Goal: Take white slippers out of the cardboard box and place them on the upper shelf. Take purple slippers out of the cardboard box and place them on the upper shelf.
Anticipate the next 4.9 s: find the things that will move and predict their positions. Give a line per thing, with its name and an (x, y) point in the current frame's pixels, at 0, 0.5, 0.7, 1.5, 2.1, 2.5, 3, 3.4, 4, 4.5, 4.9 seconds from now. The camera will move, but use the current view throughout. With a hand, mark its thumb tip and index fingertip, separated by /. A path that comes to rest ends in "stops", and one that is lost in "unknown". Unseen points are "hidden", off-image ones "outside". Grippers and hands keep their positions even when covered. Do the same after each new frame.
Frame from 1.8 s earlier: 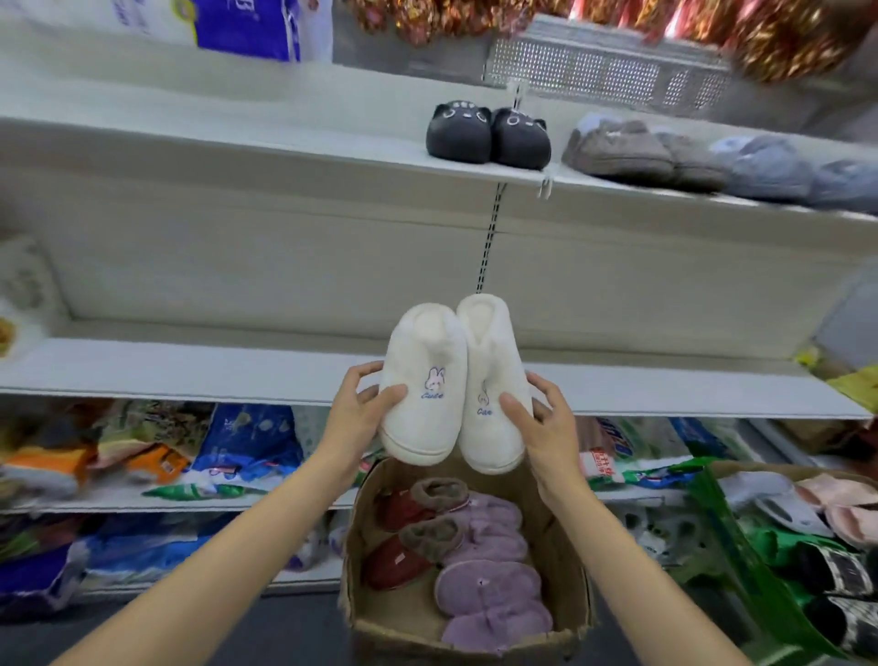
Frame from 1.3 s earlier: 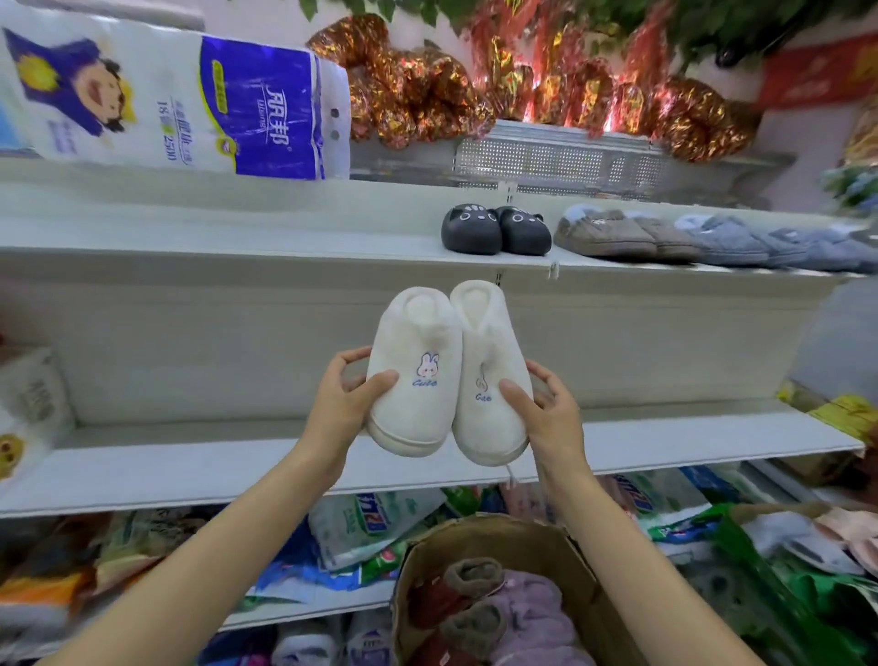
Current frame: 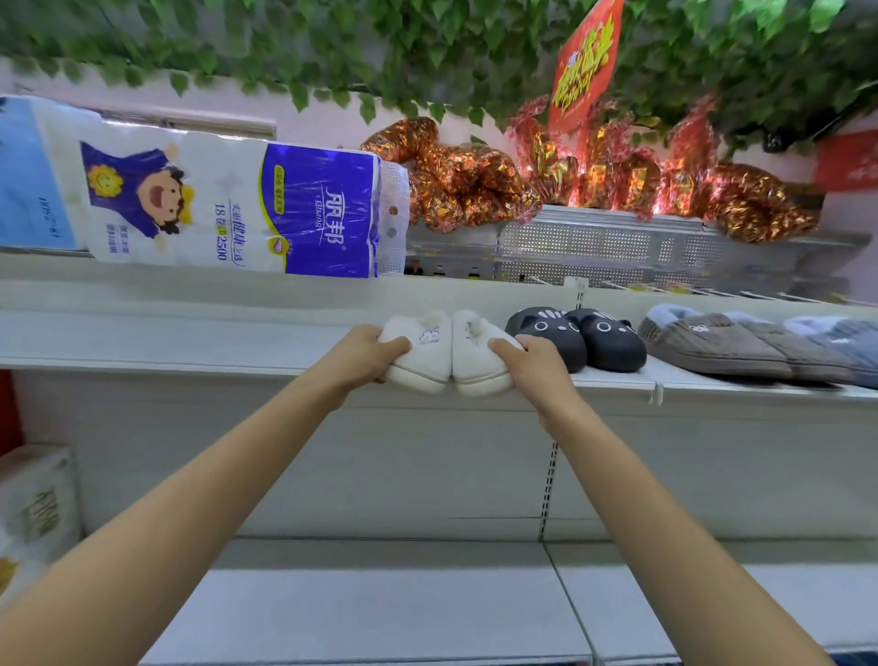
white bunny slipper: (418, 352) (422, 337) stops
left hand: (404, 342)/(402, 355) (420, 323)/(399, 339) (407, 336)/(382, 353) (435, 355)/(439, 326) (500, 617)/(502, 577) outside outside outside outside outside outside
right hand: (495, 343)/(515, 360) (489, 331)/(504, 341) (486, 341)/(502, 345) (479, 356)/(481, 322) (541, 644)/(544, 586) outside outside outside outside outside outside

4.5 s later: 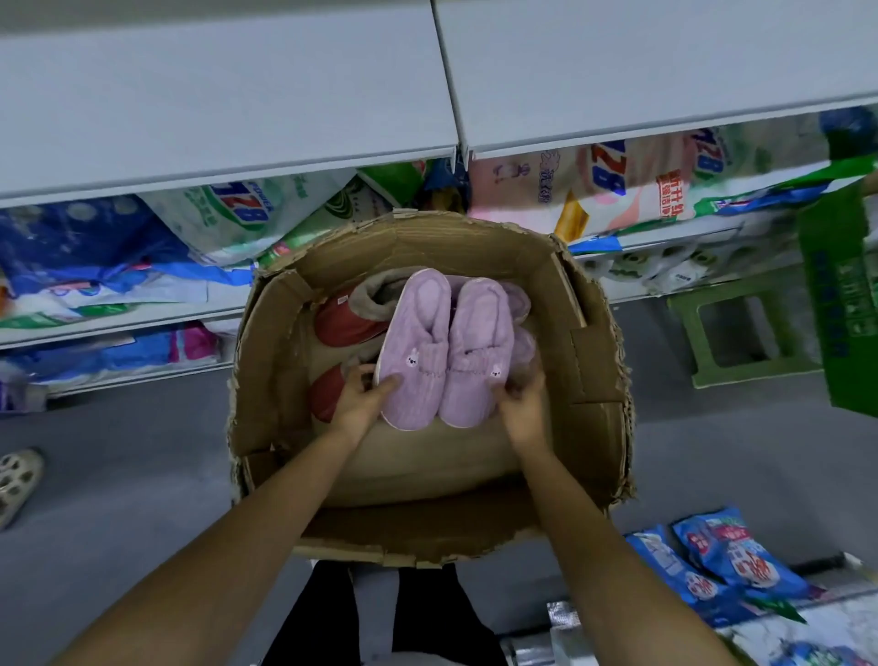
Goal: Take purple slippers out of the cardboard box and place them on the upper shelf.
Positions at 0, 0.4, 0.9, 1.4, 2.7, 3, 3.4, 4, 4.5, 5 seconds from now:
purple plush slipper: (413, 349) (413, 346) (411, 351) (209, 345) hidden hidden hidden hidden hidden hidden
purple plush slipper: (477, 353) (477, 354) (493, 363) (376, 394) hidden hidden hidden hidden hidden hidden
left hand: (403, 372)/(387, 375) (401, 368)/(386, 341) (406, 366)/(385, 334) (153, 395)/(140, 319) unknown
right hand: (489, 380)/(515, 367) (485, 373)/(495, 362) (507, 374)/(522, 353) (423, 419)/(465, 362) unknown

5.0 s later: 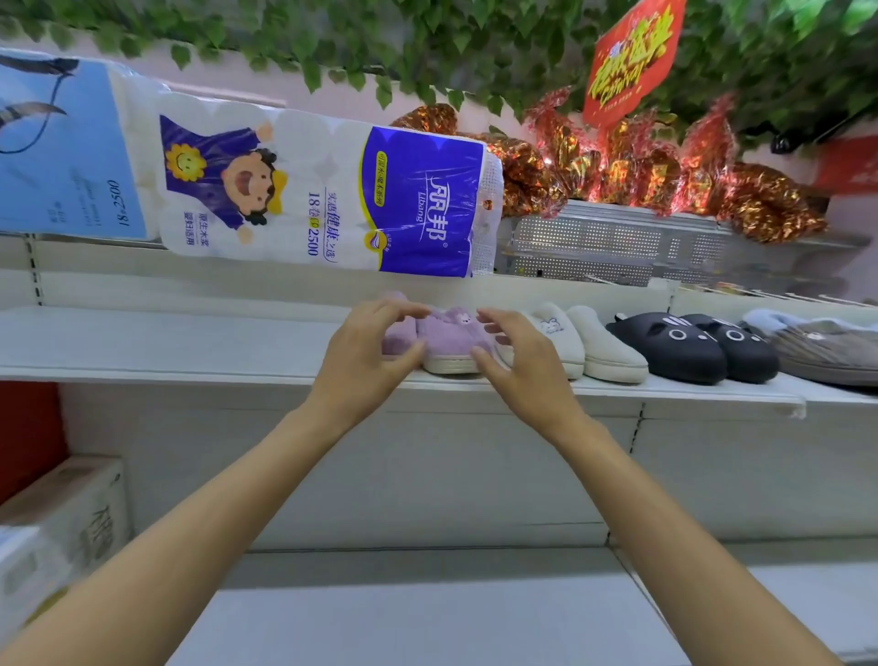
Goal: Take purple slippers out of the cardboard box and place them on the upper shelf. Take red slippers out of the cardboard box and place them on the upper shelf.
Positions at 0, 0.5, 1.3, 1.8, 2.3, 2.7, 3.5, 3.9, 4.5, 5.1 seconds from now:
red fur-lined slipper: hidden outside outside outside outside outside outside outside outside (187, 407)
red fur-lined slipper: outside outside outside outside outside outside outside outside outside (320, 419)
left hand: (419, 340)/(427, 315) (597, 532)/(599, 491) outside outside outside outside outside outside outside/(320, 646) (138, 393)/(158, 381)
right hand: (476, 349)/(480, 315) (631, 547)/(632, 492) outside outside outside outside outside outside outside (331, 419)/(345, 385)

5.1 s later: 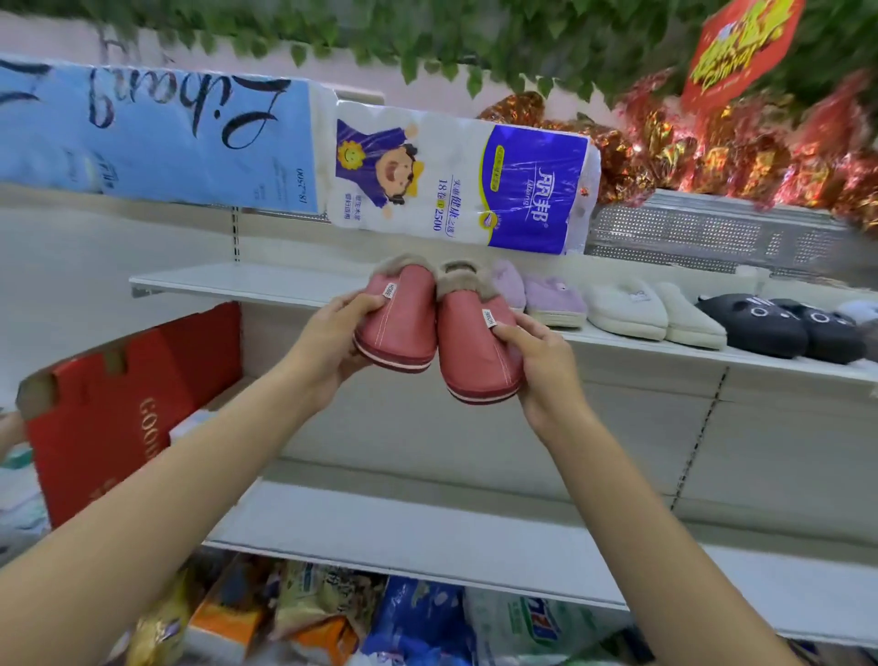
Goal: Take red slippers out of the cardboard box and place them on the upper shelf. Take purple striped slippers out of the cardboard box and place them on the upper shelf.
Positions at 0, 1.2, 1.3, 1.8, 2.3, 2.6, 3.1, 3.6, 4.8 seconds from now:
red fur-lined slipper: (399, 314) (367, 279) stops
red fur-lined slipper: (476, 332) (415, 287) stops
left hand: (381, 300)/(387, 295) (363, 260)/(360, 283) (369, 264)/(361, 285) (364, 267)/(362, 250) (463, 366)/(468, 342) (568, 481)/(576, 457) outside/(777, 641) outside outside
right hand: (490, 329)/(494, 311) (406, 273)/(412, 284) (406, 272)/(415, 284) (408, 274)/(420, 276) (486, 384)/(495, 353) (593, 496)/(610, 467) outside outside outside

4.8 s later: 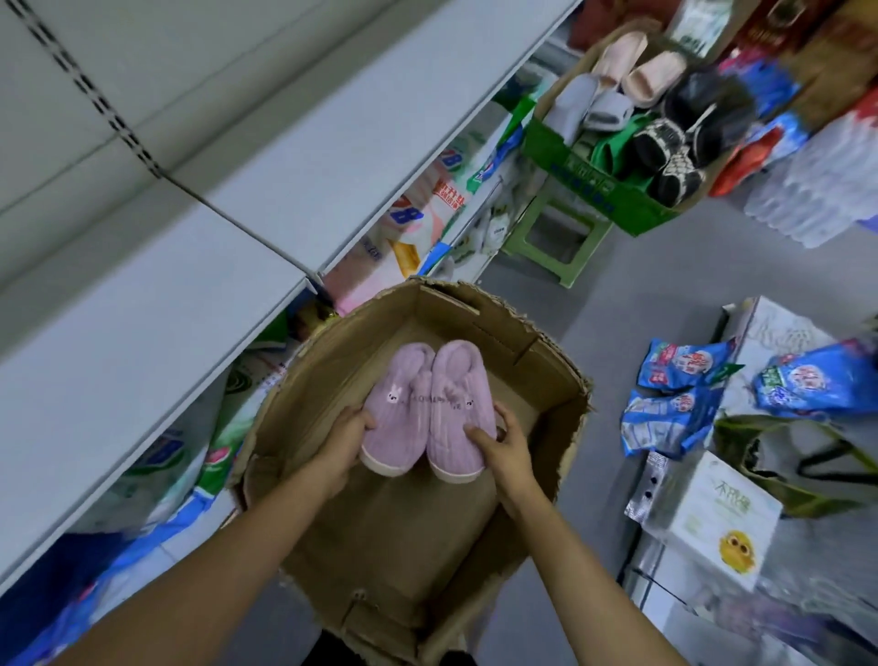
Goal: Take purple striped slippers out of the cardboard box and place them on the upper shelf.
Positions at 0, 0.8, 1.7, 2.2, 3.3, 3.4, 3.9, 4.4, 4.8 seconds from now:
purple striped slipper: (398, 409) (259, 601) hidden hidden hidden hidden hidden hidden hidden
purple striped slipper: (461, 411) (484, 507) hidden hidden hidden hidden hidden hidden hidden
left hand: (380, 425)/(382, 418) outside unknown
right hand: (464, 425)/(486, 402) (552, 665)/(603, 537) unknown

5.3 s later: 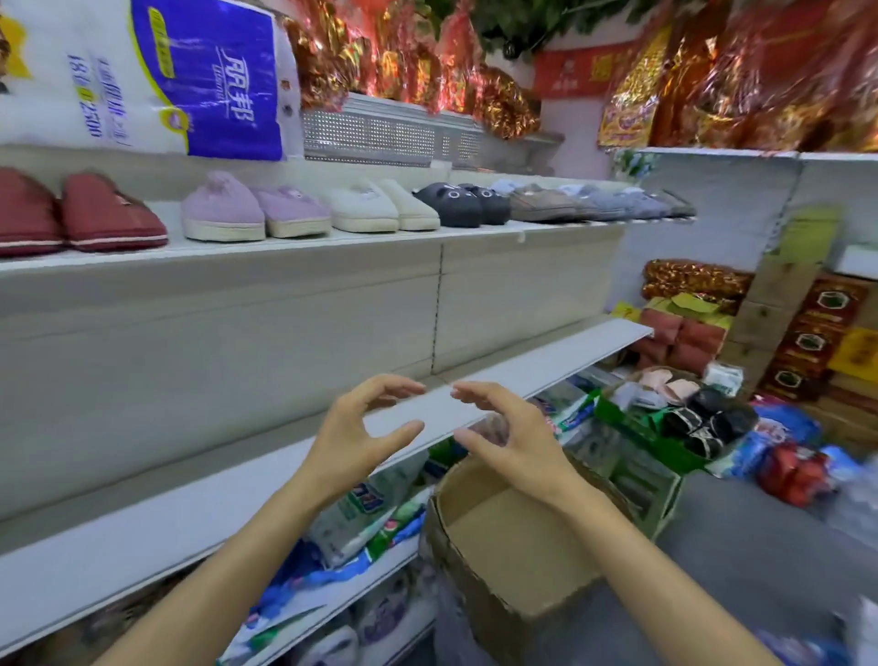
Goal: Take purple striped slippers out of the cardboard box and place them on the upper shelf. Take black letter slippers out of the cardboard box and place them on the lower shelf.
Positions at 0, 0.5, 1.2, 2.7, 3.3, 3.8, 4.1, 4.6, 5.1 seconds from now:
black slide with patterned letter strap: (685, 420) (685, 420) (685, 420) (685, 420) (692, 420) (673, 390) (653, 395) (649, 405) (650, 402)
black slide with patterned letter strap: (705, 441) (705, 441) (705, 441) (705, 441) (709, 440) (696, 405) (675, 399) (675, 411) (674, 413)
left hand: (423, 422)/(425, 392) (616, 456)/(620, 434) (690, 411)/(694, 396) (697, 398)/(688, 396) (695, 406)/(687, 411) (675, 380)/(672, 384) (660, 389)/(653, 393) (653, 396)/(647, 402) (653, 391)/(645, 395)
right hand: (455, 428)/(453, 385) (641, 460)/(638, 436) (713, 411)/(710, 394) (728, 414)/(728, 414) (726, 435)/(723, 435) (711, 397)/(702, 393) (689, 400)/(680, 395) (689, 402)/(684, 406) (690, 403)/(681, 405)

